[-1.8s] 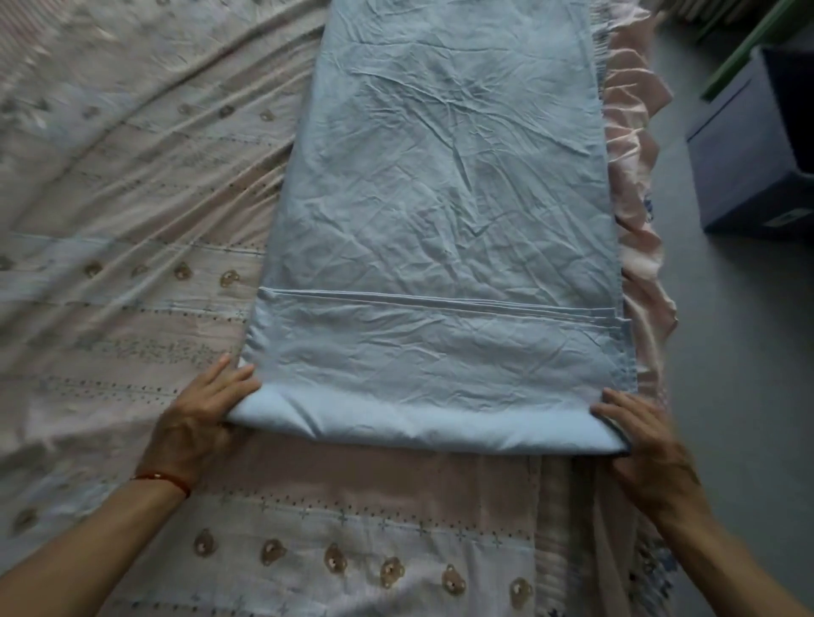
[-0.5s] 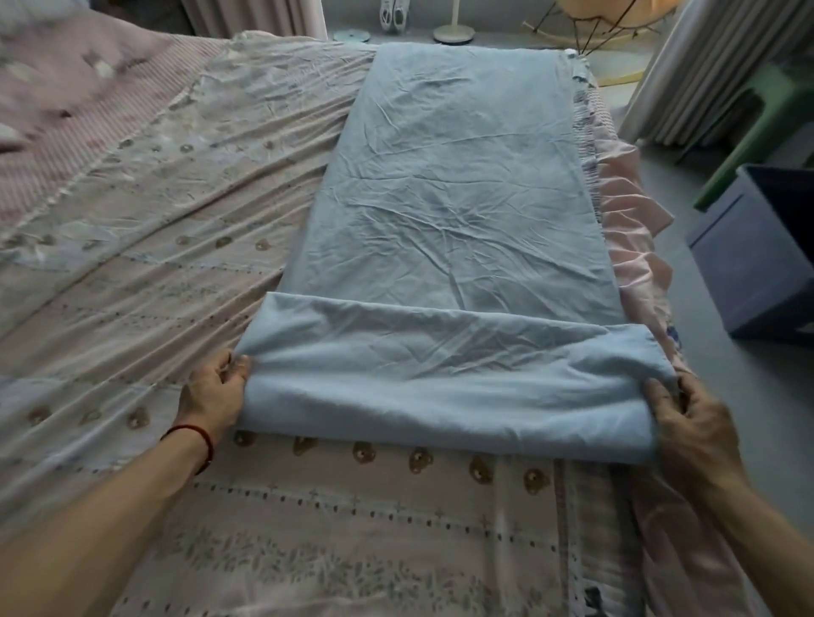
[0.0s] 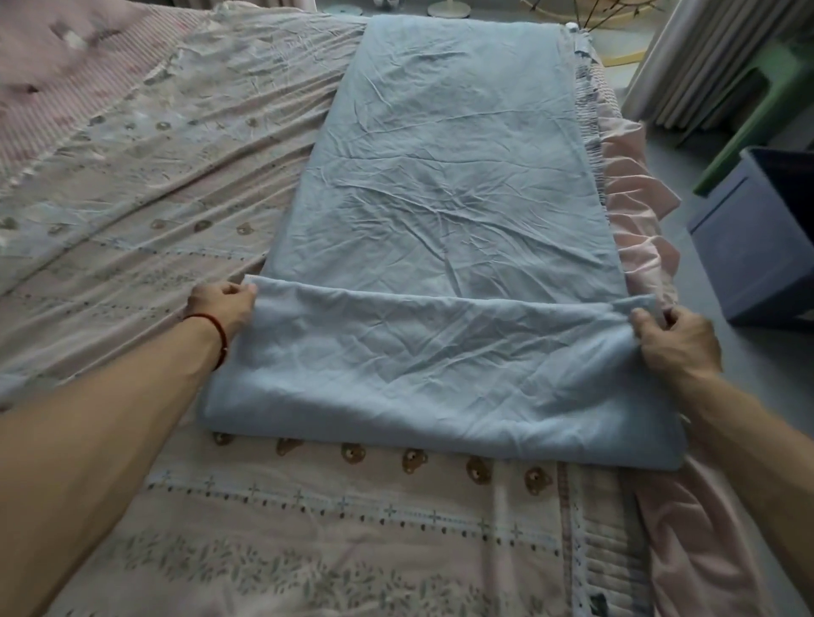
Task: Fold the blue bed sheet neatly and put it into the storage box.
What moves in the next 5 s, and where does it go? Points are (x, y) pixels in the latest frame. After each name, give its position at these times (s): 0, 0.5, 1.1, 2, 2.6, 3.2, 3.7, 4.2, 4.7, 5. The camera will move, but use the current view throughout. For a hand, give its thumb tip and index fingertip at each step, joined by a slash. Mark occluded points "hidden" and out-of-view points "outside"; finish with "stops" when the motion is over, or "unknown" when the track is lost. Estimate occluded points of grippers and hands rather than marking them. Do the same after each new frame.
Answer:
light blue bed sheet: (452, 242) (450, 248) (461, 245) (467, 218) (443, 237) (465, 229) (493, 180) (510, 107) (491, 133) (486, 138)
left hand: (259, 281)/(254, 299) (337, 313)/(336, 280) (334, 318)/(331, 282) (480, 326)/(451, 291) (480, 325)/(449, 291) (435, 406)/(396, 448) (434, 320)/(394, 340) (469, 156)/(430, 168) (492, 261)/(459, 292) (500, 269)/(491, 290)
right hand: (632, 311)/(639, 327) (554, 341)/(570, 301) (547, 347)/(568, 304) (523, 343)/(490, 303) (526, 349)/(487, 311) (538, 350)/(493, 307) (536, 287)/(481, 315) (514, 143)/(522, 176) (531, 202)/(543, 208) (457, 184)/(450, 177)

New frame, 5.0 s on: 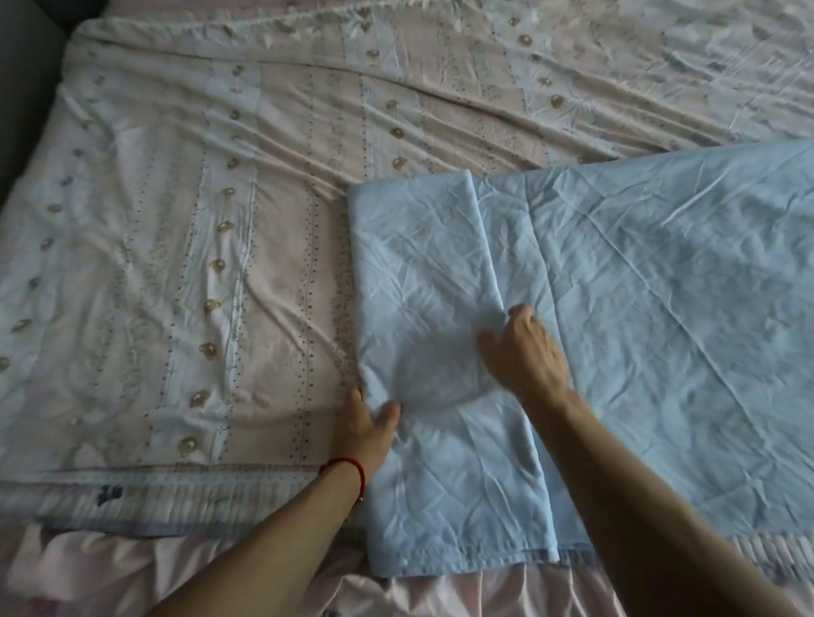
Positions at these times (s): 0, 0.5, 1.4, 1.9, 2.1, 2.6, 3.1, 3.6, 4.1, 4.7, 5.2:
light blue bed sheet: (591, 356) (555, 353) (614, 352) (802, 363) outside outside (792, 305) (745, 286) (802, 331) (805, 332) (718, 271)
left hand: (396, 405)/(377, 400) (400, 417)/(370, 391) (405, 488)/(383, 494) (429, 498)/(391, 452) (522, 495)/(484, 443) outside (567, 316)/(525, 311) (545, 265)/(510, 278) (602, 424)/(570, 432) (569, 368)/(548, 382) (559, 221)/(542, 188)
right hand: (480, 330)/(508, 324) (461, 202)/(465, 214) (501, 458)/(524, 430) (542, 519)/(550, 480) (573, 445)/(562, 445) (681, 309)/(678, 313) (653, 270)/(658, 293) (639, 213)/(631, 236) (700, 422)/(702, 452) (636, 320)/(639, 272) (586, 218)/(590, 183)

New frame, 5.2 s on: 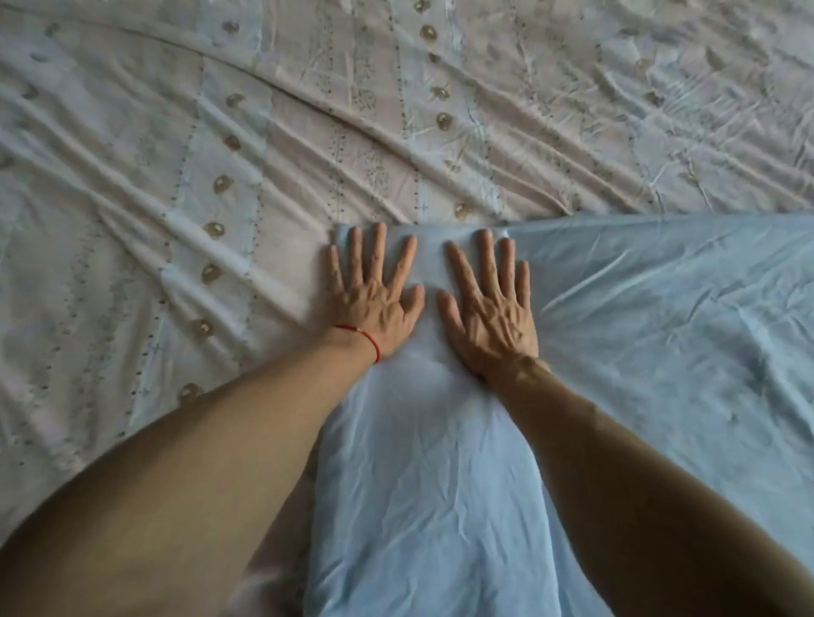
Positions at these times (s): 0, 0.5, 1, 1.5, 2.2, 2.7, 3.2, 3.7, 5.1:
light blue bed sheet: (591, 388) (564, 363) (606, 479) (682, 515) outside outside outside (799, 374) outside
left hand: (416, 289)/(404, 240) (413, 295)/(404, 244) (402, 454)/(389, 395) (350, 531)/(295, 492) outside/(761, 380) (653, 537)/(641, 458) (626, 362)/(628, 311) (612, 288)/(592, 233) outside/(604, 579)
right hand: (443, 292)/(458, 244) (440, 299)/(459, 247) (441, 486)/(443, 414) outside/(497, 577) outside outside (728, 424)/(755, 369) (648, 281)/(664, 237) outside/(806, 576)

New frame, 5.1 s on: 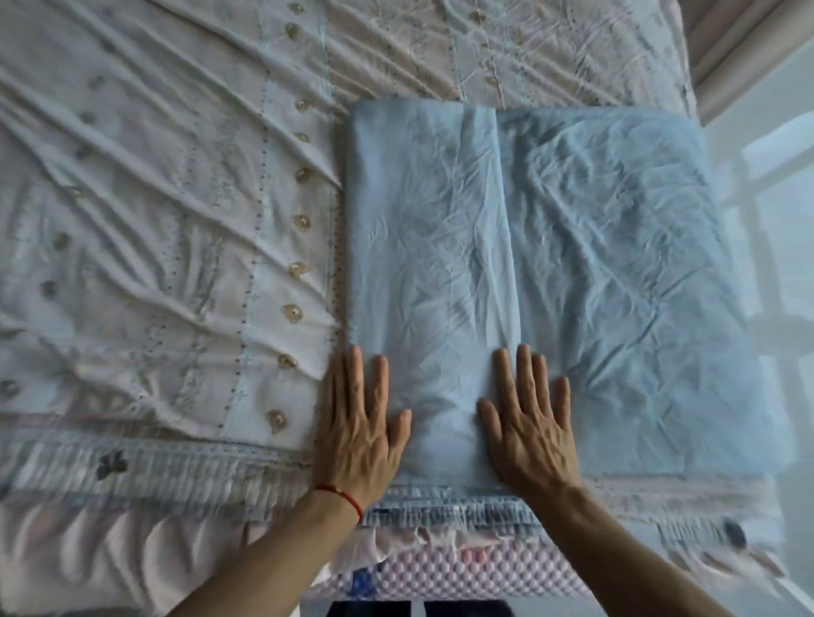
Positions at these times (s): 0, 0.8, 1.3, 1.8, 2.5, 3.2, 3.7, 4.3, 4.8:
light blue bed sheet: (541, 293) (555, 296) (587, 306) (715, 330) (651, 307) (643, 278) (667, 295) outside hidden
left hand: (400, 407)/(373, 361) (400, 394)/(374, 353) (428, 276)/(399, 249) (749, 252)/(714, 222) (555, 308)/(506, 285) (550, 176)/(528, 134) (519, 194)/(578, 192) outside unknown
right hand: (488, 401)/(508, 351) (477, 400)/(497, 357) (551, 386)/(532, 347) (785, 324)/(736, 336) (708, 402)/(720, 418) (605, 314)/(639, 275) (557, 374)/(595, 309) outside unknown

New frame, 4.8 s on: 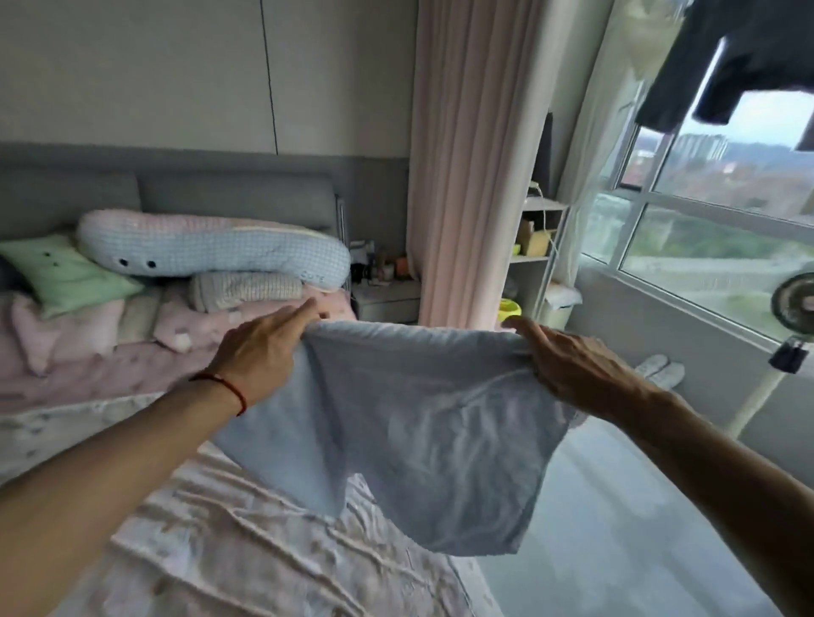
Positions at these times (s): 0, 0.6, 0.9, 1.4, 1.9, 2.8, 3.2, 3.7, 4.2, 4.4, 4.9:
light blue bed sheet: (407, 420) (112, 521) (181, 547) (204, 406) (235, 475) outside outside outside outside outside outside
left hand: (283, 336)/(325, 307) outside outside/(10, 419) outside/(12, 320) (15, 613)/(55, 579) outside outside/(248, 585) (269, 607)/(253, 551) (239, 585)/(235, 539) (155, 583)/(165, 555) (110, 595)/(120, 587)
right hand: (534, 362)/(510, 325) (328, 384)/(362, 351) (371, 387)/(359, 357) (363, 295)/(341, 278) (384, 467)/(359, 452) outside (326, 591)/(309, 577) (329, 534)/(338, 500) (342, 516)/(345, 504) (343, 510)/(347, 504) (355, 506)/(353, 499)

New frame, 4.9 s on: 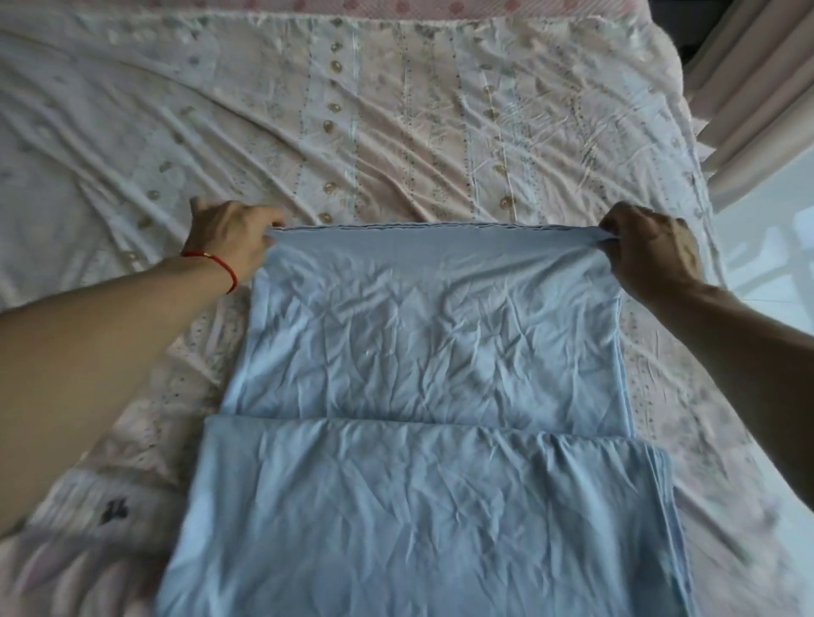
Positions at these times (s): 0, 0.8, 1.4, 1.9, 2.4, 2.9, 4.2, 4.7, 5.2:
light blue bed sheet: (432, 420) outside (417, 571) (424, 549) (402, 424) (424, 395) (433, 468) (427, 478) (444, 491)
left hand: (265, 233)/(276, 229) outside outside (268, 456)/(279, 407) (127, 369)/(153, 335) (205, 444)/(244, 399) (373, 385)/(375, 343) (308, 348)/(318, 344) (331, 372)/(310, 374)
right hand: (607, 244)/(609, 232) outside outside (562, 482)/(570, 429) (690, 383)/(744, 343) (650, 465)/(639, 443) (541, 425)/(567, 372) (581, 388)/(587, 378) (583, 401)/(584, 418)

